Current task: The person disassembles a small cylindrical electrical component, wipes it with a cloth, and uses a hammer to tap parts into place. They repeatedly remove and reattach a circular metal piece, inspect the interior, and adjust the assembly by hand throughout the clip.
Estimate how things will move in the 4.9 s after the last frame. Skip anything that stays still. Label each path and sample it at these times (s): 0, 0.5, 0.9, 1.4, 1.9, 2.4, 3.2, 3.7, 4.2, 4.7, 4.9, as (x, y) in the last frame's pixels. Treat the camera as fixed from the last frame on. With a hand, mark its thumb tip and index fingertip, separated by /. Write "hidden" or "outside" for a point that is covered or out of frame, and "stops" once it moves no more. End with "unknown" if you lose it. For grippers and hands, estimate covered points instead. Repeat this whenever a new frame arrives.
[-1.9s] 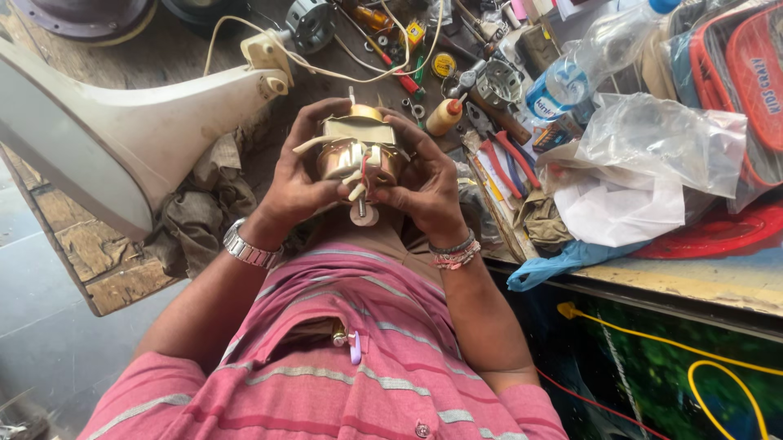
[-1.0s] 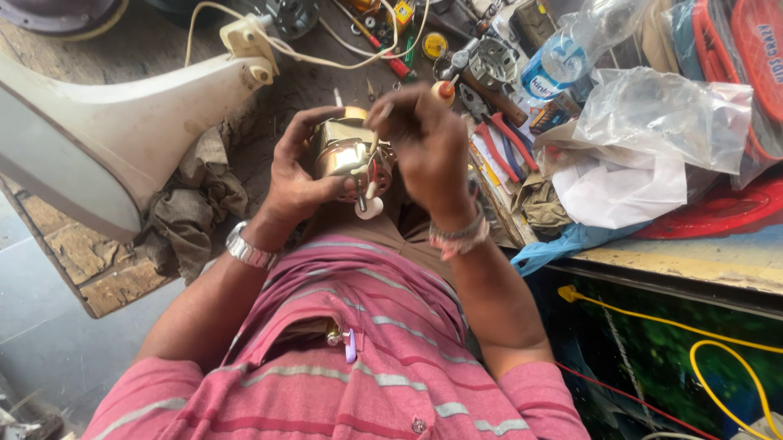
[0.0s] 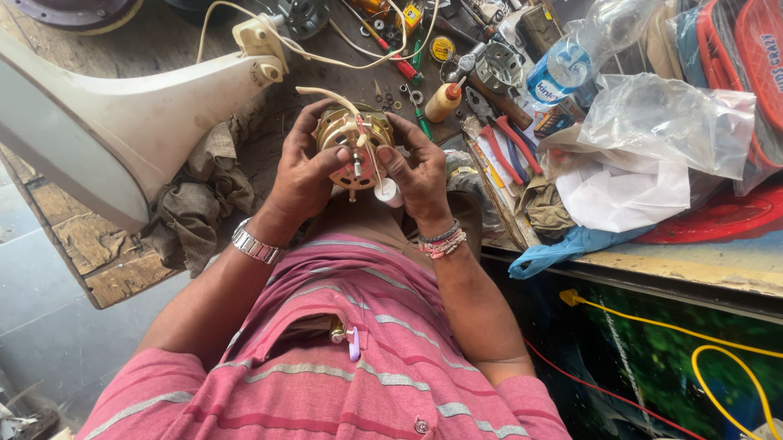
brass-colored electric fan motor: (352, 144) (347, 143) (324, 135) (307, 124) (304, 120) (325, 120) (341, 115) stops
khaki cloth rag: (198, 205) (198, 205) (198, 205) (198, 205) (198, 205) (198, 205) (198, 205) (198, 205) (258, 217) (271, 134) (316, 116)
left hand: (341, 154)/(336, 105) (338, 145)/(337, 107) (298, 113)/(333, 115) (267, 104)/(328, 106) (261, 104)/(330, 101) (343, 129)/(310, 80) (356, 136)/(304, 72) (155, 80)/(257, 56) (92, 101)/(198, 41) (240, 159)/(242, 83) (242, 172)/(275, 94)
right hand: (382, 153)/(383, 117) (381, 144)/(375, 121) (370, 166)/(379, 142) (363, 169)/(360, 147) (375, 161)/(360, 149) (377, 180)/(396, 145) (404, 211)/(416, 185) (269, 232)/(253, 221) (263, 178)/(253, 164) (275, 148)/(271, 90) (303, 110)/(291, 71)

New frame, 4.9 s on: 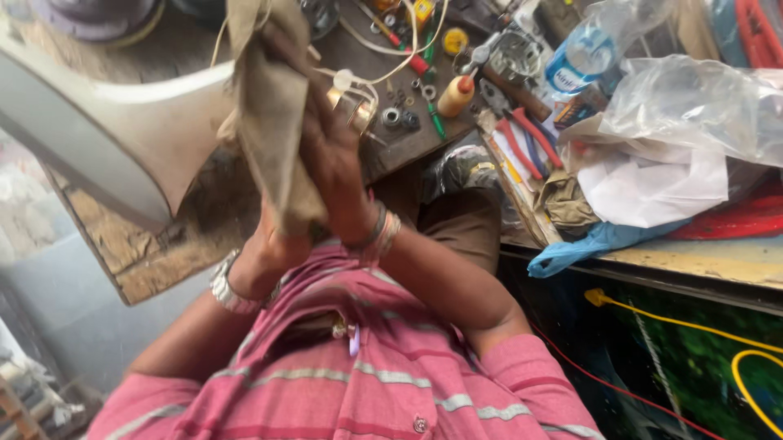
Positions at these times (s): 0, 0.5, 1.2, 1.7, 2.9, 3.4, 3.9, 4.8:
khaki cloth rag: (272, 116) (345, 79) (328, 85) (262, 114) (290, 147) (305, 142) (314, 112) (256, 184)
left hand: (223, 175)/(261, 94) (193, 190)/(289, 85) (320, 143)/(354, 130) (234, 130)/(247, 119) (313, 224)/(224, 67) (217, 84)/(291, 84) (328, 143)/(317, 94) (289, 223)/(256, 160)
right hand: (289, 109)/(279, 70) (359, 80)/(376, 37) (377, 90)/(364, 69) (272, 173)/(272, 100) (281, 182)/(287, 123) (315, 164)/(308, 130) (369, 153)/(322, 113) (393, 186)/(392, 171)

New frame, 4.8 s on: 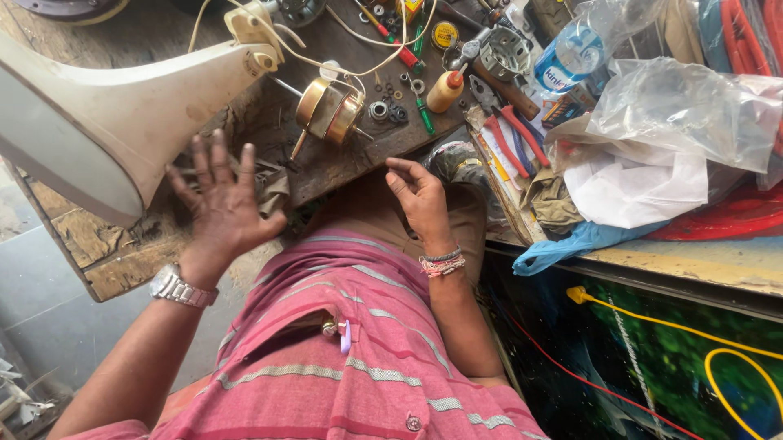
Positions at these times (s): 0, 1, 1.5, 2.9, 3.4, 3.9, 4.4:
brass-colored electric fan motor: (329, 110) (368, 91) (336, 77) (302, 82) (295, 67) (293, 61) (293, 54)
ball-peen hammer with wooden handle: (494, 81) (507, 67) (511, 34) (388, 106) (397, 102) (399, 118) (385, 101)
left hand: (282, 215)/(248, 149) (364, 127)/(314, 44) (330, 78)/(250, 15) (302, 76)/(263, 34) (274, 53)/(291, 43) (262, 34)/(296, 34) (264, 30)/(301, 32)
right hand: (389, 179)/(388, 164) (508, 98)/(525, 80) (501, 51)/(499, 61) (384, 142)/(399, 107) (391, 147)/(407, 114) (383, 158)/(406, 122) (385, 152)/(421, 104)

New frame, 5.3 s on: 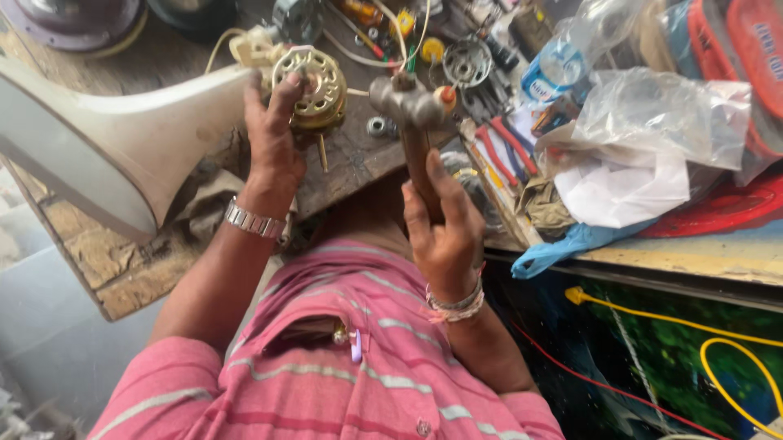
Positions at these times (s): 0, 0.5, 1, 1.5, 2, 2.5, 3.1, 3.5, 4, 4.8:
brass-colored electric fan motor: (308, 89) (301, 83) (310, 95) (312, 95) (303, 109) (297, 113) (305, 114) (312, 117) (317, 126) (317, 126)
khaki cloth rag: (214, 202) (214, 202) (214, 202) (214, 202) (214, 202) (214, 202) (214, 202) (214, 202) (214, 202) (423, 175)
ball-peen hammer with wooden handle: (414, 137) (374, 189) (354, 158) (354, 158) (354, 158) (357, 161) (380, 162) (374, 154) (395, 151) (401, 130)
left hand: (291, 88)/(262, 74) (258, 58)/(303, 57) (265, 72)/(315, 68) (260, 77)/(316, 65) (246, 86)/(310, 62) (245, 102)/(286, 67) (296, 121)/(229, 40) (332, 135)/(254, 65) (333, 159)/(266, 87) (430, 233)/(421, 162)
right hand: (408, 190)/(432, 153) (384, 211)/(372, 185) (358, 139)/(354, 117) (365, 133)/(361, 111) (372, 142)/(362, 146) (367, 188)/(380, 152) (387, 187)/(393, 162) (387, 179)/(389, 150) (410, 167)/(409, 146) (401, 209)/(417, 155)

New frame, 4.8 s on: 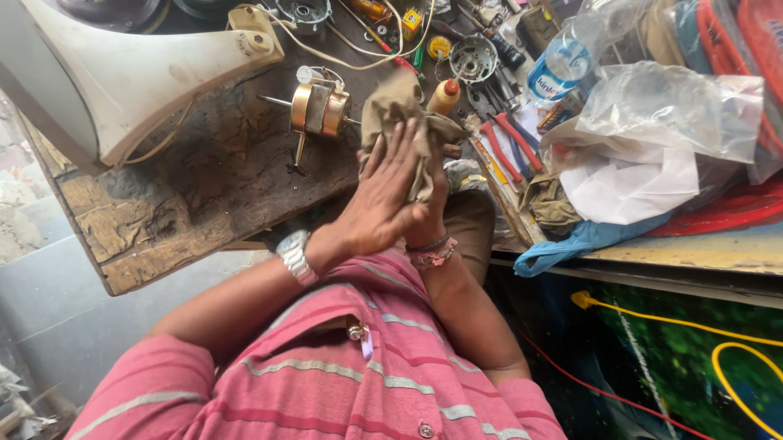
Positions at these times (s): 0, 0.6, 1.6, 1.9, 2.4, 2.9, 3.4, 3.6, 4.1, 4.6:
brass-colored electric fan motor: (318, 109) (318, 109) (318, 109) (325, 109) (314, 96) stops
round brass motor end cap: hidden hidden (337, 95) (341, 107) (330, 93) (333, 88) (364, 82) (389, 76) (404, 91) (396, 63)
khaki cloth rag: (406, 125) (419, 106) (211, 141) stops
ball-peen hammer with wooden handle: (418, 133) (436, 135) stops
left hand: (421, 205)/(415, 132) (420, 228)/(420, 162) (295, 164)/(250, 109) (311, 94)/(303, 84) (308, 84)/(297, 61) (312, 86)/(284, 50) (312, 80)/(291, 54) (312, 78)/(291, 54) (307, 75)/(289, 54) (306, 75)/(287, 55)
right hand: (394, 180)/(413, 127) (469, 120)/(434, 101) (348, 127)/(375, 76) (329, 142)/(353, 82) (318, 127)/(348, 78) (328, 126)/(351, 71) (354, 124)/(383, 77) (383, 129)/(403, 73) (396, 143)/(434, 96) (395, 125)/(413, 97)

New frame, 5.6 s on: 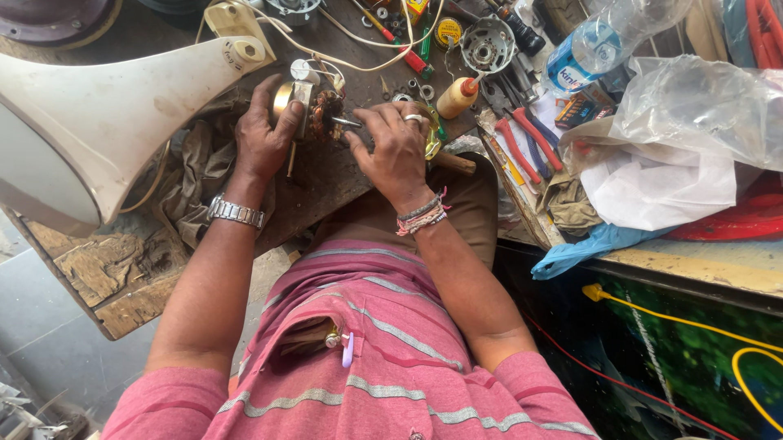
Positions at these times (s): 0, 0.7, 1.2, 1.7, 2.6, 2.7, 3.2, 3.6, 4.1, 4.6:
brass-colored electric fan motor: (306, 111) (301, 109) (301, 109) (302, 108) (303, 110) (305, 110) (304, 114) (306, 122) (321, 120) (321, 120)
khaki cloth rag: (198, 177) (198, 177) (198, 177) (198, 177) (198, 177) (198, 177) (198, 177) (198, 177) (219, 151) (362, 179)
left hand: (297, 104)/(277, 75) (297, 104)/(273, 74) (297, 104)/(271, 73) (297, 102)/(271, 72) (298, 103)/(269, 73) (299, 103)/(270, 73) (305, 107)/(268, 81) (302, 123)/(256, 90) (224, 192)/(209, 174) (358, 248)/(359, 216)
right hand: (349, 135)/(357, 114) (332, 128)/(335, 114) (332, 128)/(335, 115) (330, 125)/(332, 116) (357, 137)/(356, 124) (362, 163)/(362, 150) (374, 203)/(373, 189) (373, 206)/(371, 194) (363, 216)/(361, 206) (373, 190)/(346, 181)

